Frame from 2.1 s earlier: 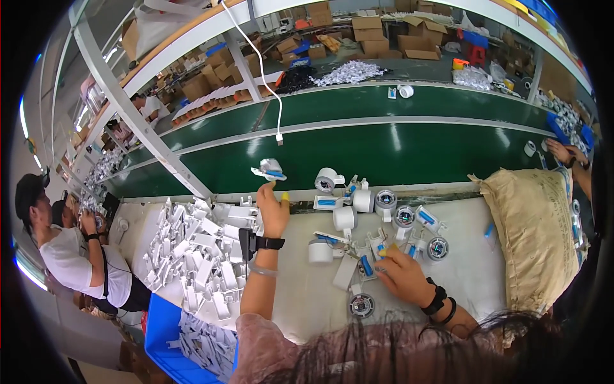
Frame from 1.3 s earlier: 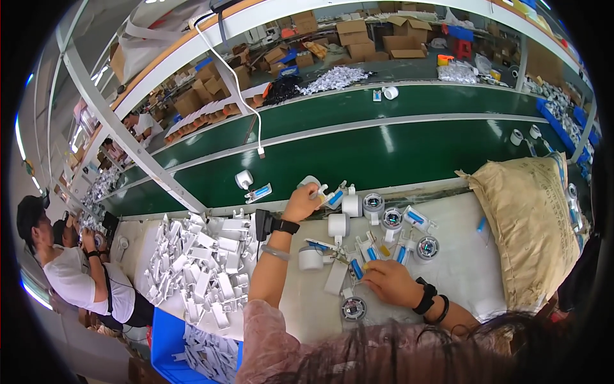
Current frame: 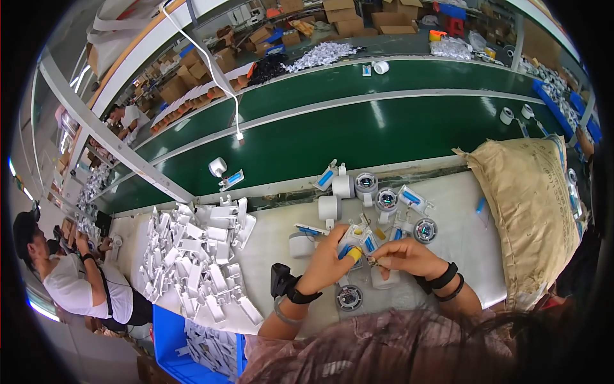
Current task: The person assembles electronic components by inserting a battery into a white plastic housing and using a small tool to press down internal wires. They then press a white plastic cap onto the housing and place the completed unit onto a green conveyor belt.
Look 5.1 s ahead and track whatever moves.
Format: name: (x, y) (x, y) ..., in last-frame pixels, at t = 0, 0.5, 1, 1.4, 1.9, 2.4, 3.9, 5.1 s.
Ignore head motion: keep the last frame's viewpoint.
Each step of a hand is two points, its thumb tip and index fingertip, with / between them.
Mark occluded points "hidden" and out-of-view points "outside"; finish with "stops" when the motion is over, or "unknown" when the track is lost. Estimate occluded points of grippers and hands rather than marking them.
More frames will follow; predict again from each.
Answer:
white mini fan assembly with blue battery: (369, 252) (358, 240) (369, 245) (371, 245) (372, 245) (371, 245) (369, 243) (281, 146)
left hand: (353, 250)/(355, 228) (357, 253)/(358, 234) (363, 266)/(368, 242) (366, 264)/(372, 242) (373, 263)/(373, 244) (370, 262)/(372, 250) (365, 262)/(373, 248) (308, 262)/(296, 229)
right hand: (381, 266)/(372, 259) (381, 254)/(383, 249) (383, 257)/(383, 253) (382, 258)/(383, 253) (382, 257)/(383, 253) (380, 260)/(381, 256) (378, 262)/(379, 260) (373, 263)/(369, 255)

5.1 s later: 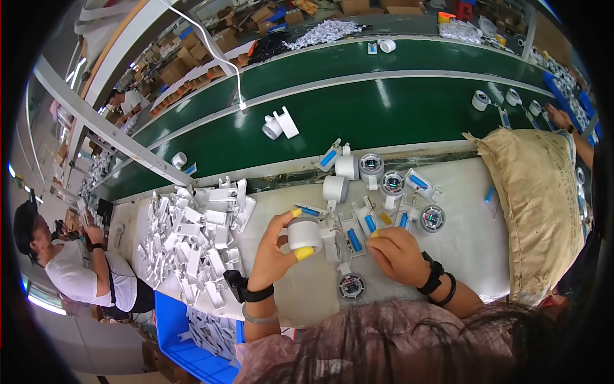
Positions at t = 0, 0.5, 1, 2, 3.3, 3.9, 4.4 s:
white mini fan assembly with blue battery: (304, 235) (362, 239) (419, 199) (382, 287) (369, 232) (371, 236) (370, 238)
left hand: (308, 249)/(295, 213) (346, 258)/(361, 228) (391, 265)/(387, 232) (369, 297)/(382, 279) (367, 251)/(372, 230) (372, 258)/(376, 235) (375, 256)/(378, 237)
right hand: (375, 252)/(372, 243) (376, 264)/(370, 242) (410, 218)/(395, 207) (393, 262)/(389, 254) (386, 246)/(387, 244) stops

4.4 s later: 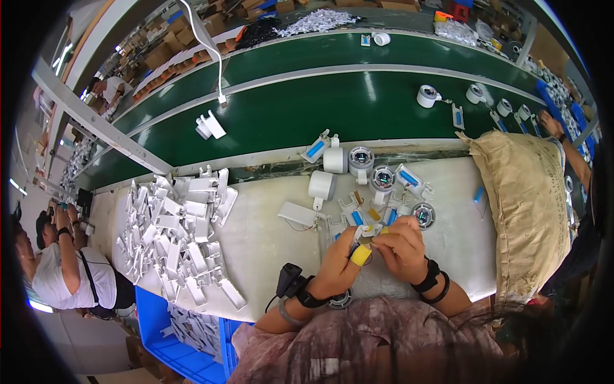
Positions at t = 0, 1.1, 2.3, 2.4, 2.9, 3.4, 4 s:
white mini fan assembly with blue battery: (365, 237) (322, 191) (239, 130) stops
white mini fan assembly with blue battery: (339, 299) (339, 299) (341, 286) (342, 284) (370, 260) (368, 270) (339, 244)
left hand: (364, 253)/(367, 234) (279, 176)/(287, 169) (333, 257)/(348, 229) (338, 257)/(352, 224) (351, 267)/(363, 226) (343, 267)/(351, 249) (340, 235)/(348, 224)
right hand: (376, 244)/(379, 240) (377, 239)/(375, 233) (345, 273)/(348, 263) (348, 271)/(347, 262) (374, 257)/(370, 260) (376, 268)/(369, 272) (375, 250)/(374, 240)

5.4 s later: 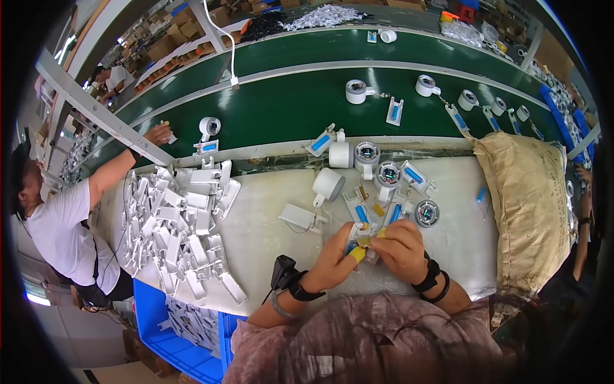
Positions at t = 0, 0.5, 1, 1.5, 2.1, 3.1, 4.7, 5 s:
white mini fan assembly with blue battery: (360, 238) (360, 237) (362, 238) (364, 236) (293, 182) (208, 115) stops
white mini fan assembly with blue battery: (356, 91) (356, 91) (356, 91) (356, 91) (356, 91) (345, 108) (375, 150) (351, 168)
left hand: (358, 253)/(365, 231) (358, 254)/(366, 235) (362, 252)/(367, 234) (358, 247)/(365, 233) (281, 145)/(290, 143) (342, 132)/(328, 103) (382, 142)/(384, 134) (376, 160)/(384, 142)
right hand: (375, 246)/(376, 241) (375, 247)/(373, 242) (374, 246)/(374, 241) (372, 247)/(372, 242) (396, 169)/(397, 162) (357, 100)/(347, 95) unknown

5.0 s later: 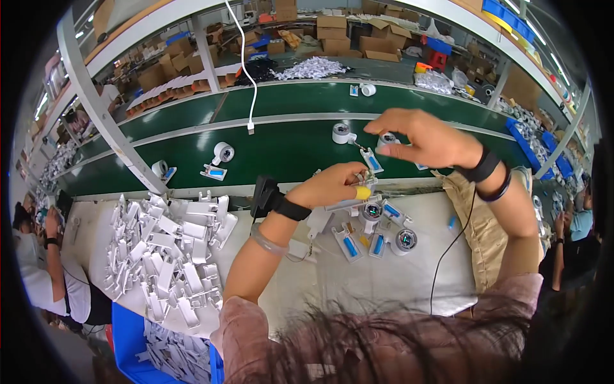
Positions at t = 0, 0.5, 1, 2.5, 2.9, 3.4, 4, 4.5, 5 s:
white mini fan assembly with blue battery: (353, 195) (431, 232) (386, 237) (380, 223) (379, 223) (381, 223) (371, 217) (270, 136) (270, 136)
white mini fan assembly with blue battery: (342, 133) (342, 133) (342, 133) (342, 133) (342, 133) (342, 133) (342, 133) (342, 133) (282, 134)
left hand: (364, 195)/(369, 181) (355, 255)/(372, 238) (342, 255)/(340, 232) (361, 253)/(362, 236) (362, 255)/(362, 237) (362, 248)/(364, 233) (334, 219)/(341, 214) (298, 159)/(288, 155) (310, 157)/(298, 153)
right hand: (385, 152)/(372, 132) (386, 248)/(380, 246) (362, 260)/(351, 265) (371, 246)/(374, 241) (372, 246)/(374, 241) (372, 245)/(374, 241) (374, 241)/(375, 231) (367, 231)/(368, 223) (369, 233)/(370, 227)

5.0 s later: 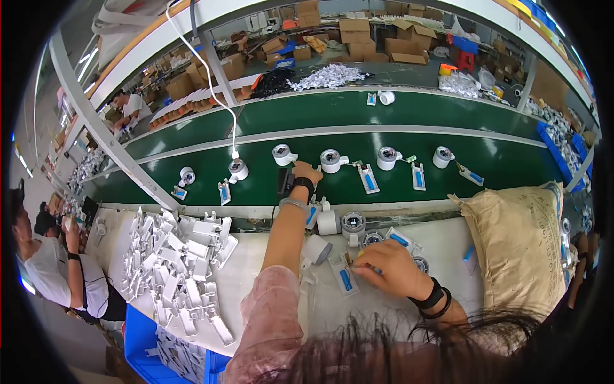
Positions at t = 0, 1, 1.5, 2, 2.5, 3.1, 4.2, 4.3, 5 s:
white mini fan assembly with blue battery: (283, 155) (363, 319) (370, 310) (327, 296) (322, 279) (327, 277) (323, 276) (318, 269) hidden
white mini fan assembly with blue battery: (442, 156) (442, 156) (442, 156) (442, 156) (442, 156) (442, 156) (442, 156) (442, 156) (370, 161)
left hand: (318, 175)/(306, 171) (317, 305)/(353, 278) (320, 286)/(326, 265) (331, 261)/(337, 247) (339, 277)/(345, 256) (339, 283)/(347, 262) (341, 279)/(345, 260) (338, 271)/(344, 257) (304, 179)/(289, 169)
right hand: (360, 272)/(361, 266) (359, 289)/(351, 278) (351, 294)/(346, 299) (362, 266)/(365, 262) (354, 275)/(352, 270) (355, 276)/(352, 272) (353, 275)/(351, 273) (352, 269)/(352, 268) (384, 181)/(381, 171)

